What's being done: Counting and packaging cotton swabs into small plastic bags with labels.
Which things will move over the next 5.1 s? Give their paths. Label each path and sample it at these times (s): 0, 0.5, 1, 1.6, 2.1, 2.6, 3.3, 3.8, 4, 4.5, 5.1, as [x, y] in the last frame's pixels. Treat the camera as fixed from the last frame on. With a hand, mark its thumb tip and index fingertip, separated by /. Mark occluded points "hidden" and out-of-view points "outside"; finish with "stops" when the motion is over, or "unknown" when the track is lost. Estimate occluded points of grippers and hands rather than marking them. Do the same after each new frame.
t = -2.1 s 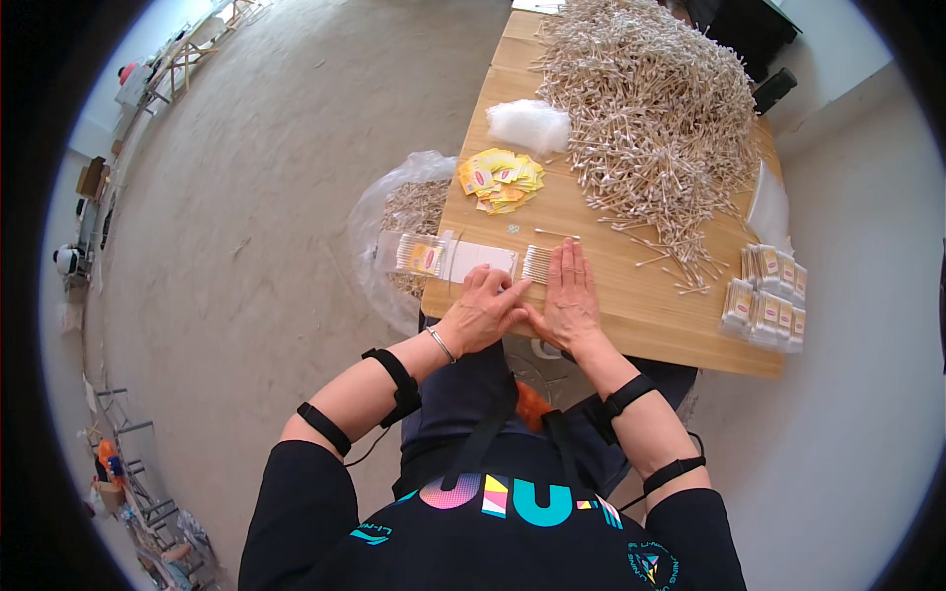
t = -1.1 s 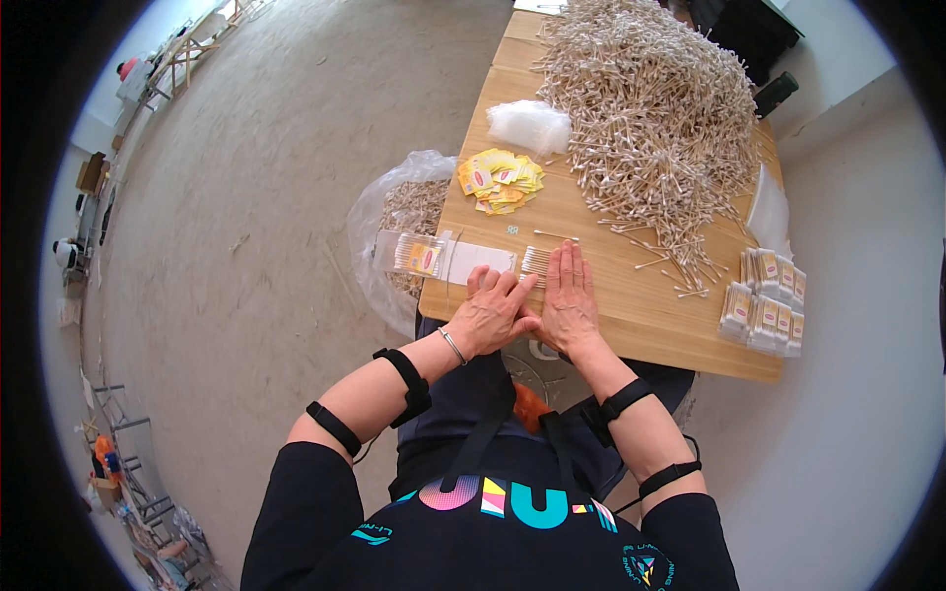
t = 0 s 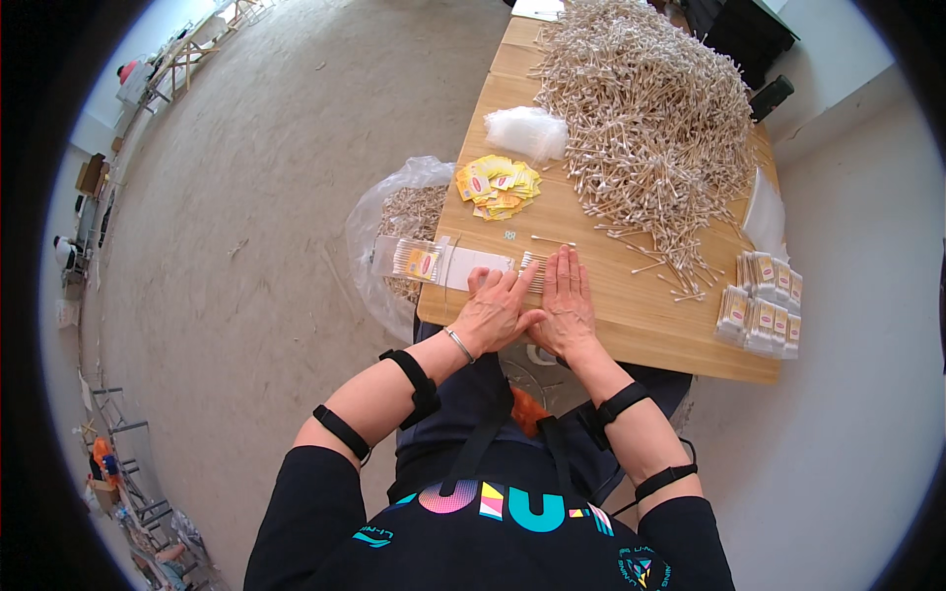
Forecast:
bunch of cotton swabs: [538, 272] [538, 271] [540, 272] [532, 276] [529, 276] [527, 276] [479, 266] [469, 270] [473, 271] [461, 266] [453, 263]
left hand: [541, 315]/[534, 266] [542, 305]/[535, 260] [538, 297]/[535, 257] [532, 254]/[529, 244] [535, 253]/[532, 251] [515, 255]/[516, 233] [468, 237]/[476, 222] [450, 239]/[463, 224] [458, 243]/[467, 226] [416, 239]/[415, 225] [416, 237]/[432, 233]

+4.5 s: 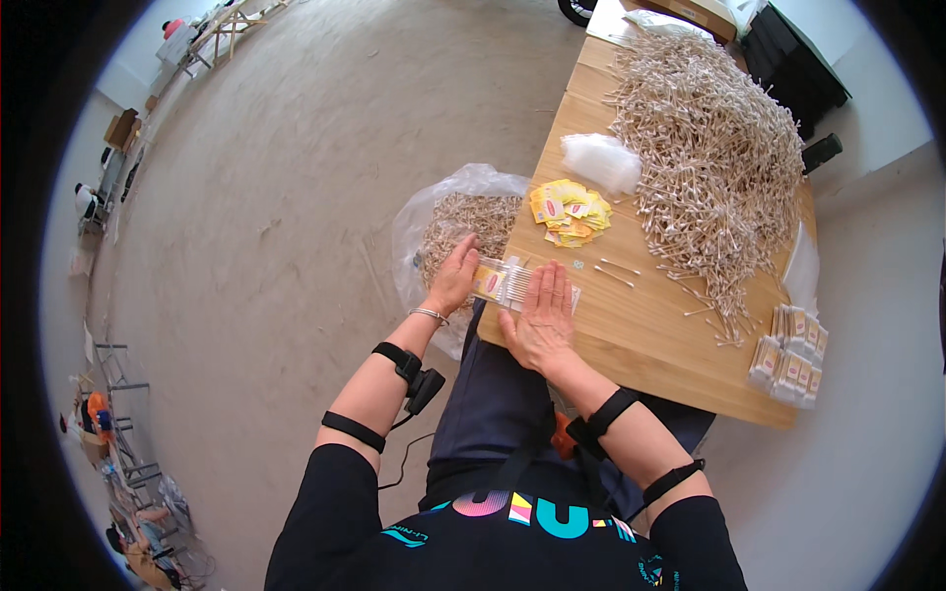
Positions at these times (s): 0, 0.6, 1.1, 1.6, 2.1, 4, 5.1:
left hand: [475, 251]/[474, 235] [477, 250]/[492, 247] [467, 243]/[491, 238] [483, 251]/[495, 242] [554, 281]/[560, 252] [605, 264]/[608, 254] [602, 308]/[609, 281]
right hand: [503, 314]/[542, 268] [487, 313]/[527, 265] [518, 265]/[540, 236] [494, 271]/[508, 237] [608, 293]/[607, 289] [665, 315]/[672, 292] [624, 295]/[627, 279]

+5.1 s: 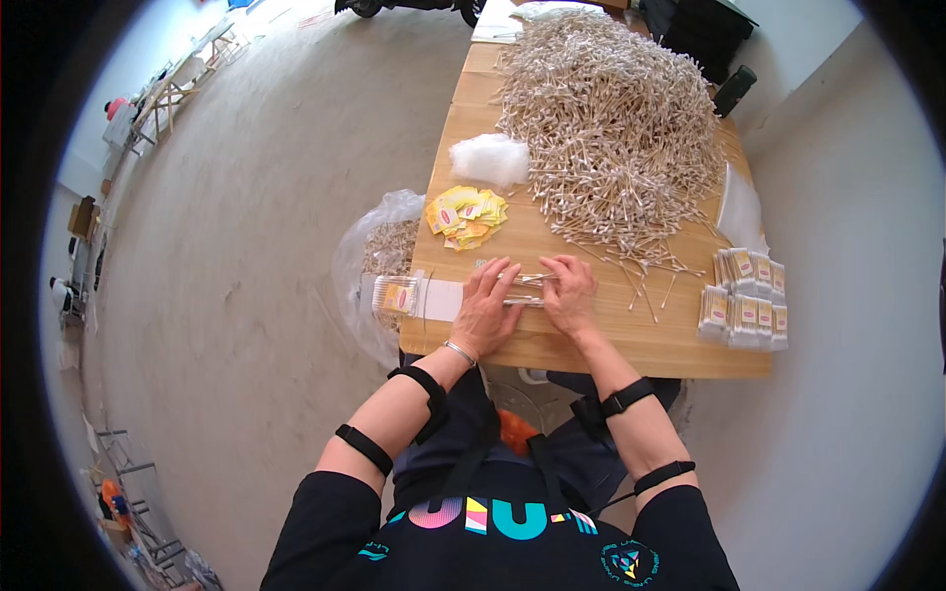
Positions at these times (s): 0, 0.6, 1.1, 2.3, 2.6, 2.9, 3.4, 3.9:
left hand: [516, 299]/[515, 271] [514, 297]/[515, 287] [519, 311]/[520, 282] [524, 315]/[525, 302] [526, 318]/[524, 296] unknown
right hand: [539, 282]/[538, 265] [590, 284]/[590, 280] [543, 285]/[552, 263] [555, 272]/[554, 269] [602, 281]/[602, 278] [571, 305]/[572, 303] [541, 256]/[538, 249] [512, 310]/[518, 280]

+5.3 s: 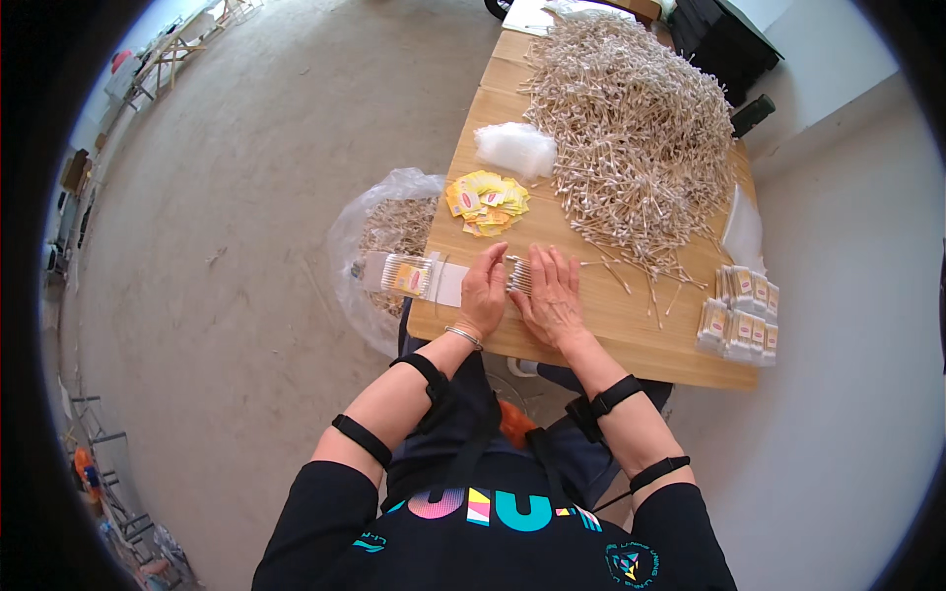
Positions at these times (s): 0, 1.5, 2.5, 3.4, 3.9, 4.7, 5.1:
left hand: [499, 265]/[502, 246] [497, 252]/[508, 239] [491, 257]/[506, 245] [492, 257]/[505, 247] [512, 347]/[514, 305] [522, 345]/[516, 296] [523, 343]/[518, 294]
right hand: [513, 296]/[534, 249] [553, 274]/[557, 251] [502, 320]/[537, 271] stops

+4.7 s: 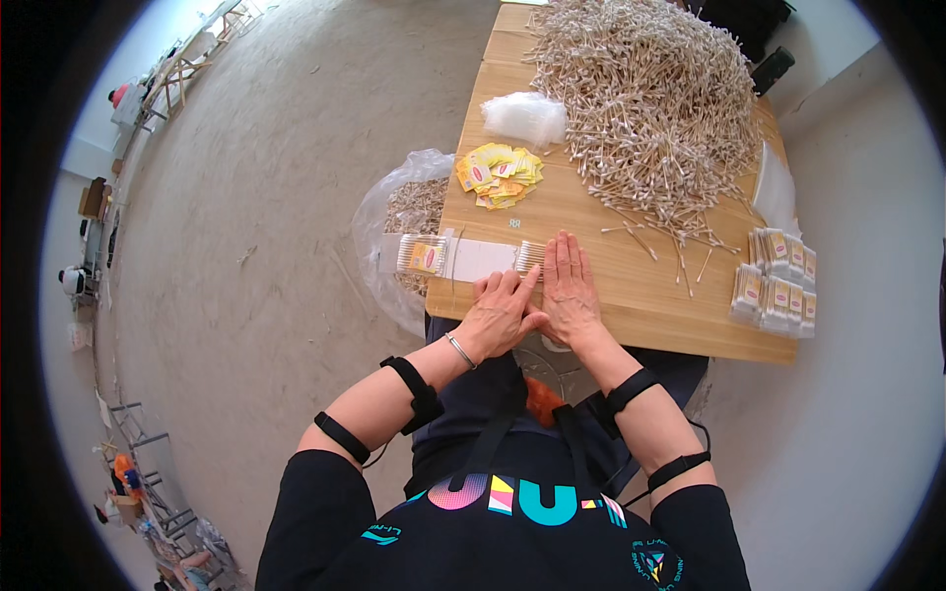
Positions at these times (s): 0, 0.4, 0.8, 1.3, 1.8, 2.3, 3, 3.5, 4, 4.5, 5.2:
bunch of cotton swabs: [534, 259] [534, 259] [534, 257] [533, 258] [535, 261] [535, 266] [499, 262] [489, 261] [474, 259] [469, 258] [461, 257]
left hand: [545, 319]/[537, 268] [546, 316]/[538, 266] [546, 311]/[537, 261] [548, 304]/[536, 257] [531, 290]/[532, 252] [529, 286]/[529, 253] [475, 234]/[487, 218] [467, 230]/[479, 216] [412, 238]/[403, 213] [419, 234]/[431, 223] [420, 235]/[434, 227]

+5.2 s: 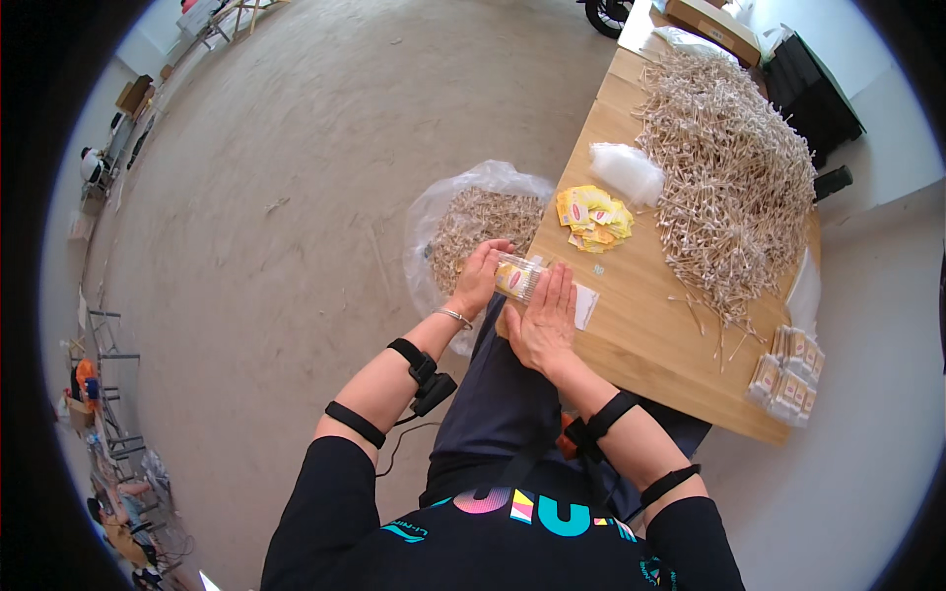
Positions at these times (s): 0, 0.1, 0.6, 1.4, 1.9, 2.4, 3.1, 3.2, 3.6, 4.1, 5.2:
left hand: [496, 248]/[508, 243] [495, 248]/[508, 243] [496, 243]/[509, 235] [486, 249]/[475, 223] [616, 310]/[632, 285] [618, 307]/[630, 291] [617, 308]/[624, 291] [617, 308]/[623, 290] [617, 307]/[622, 288] [617, 300]/[620, 295] [619, 290]/[620, 269]

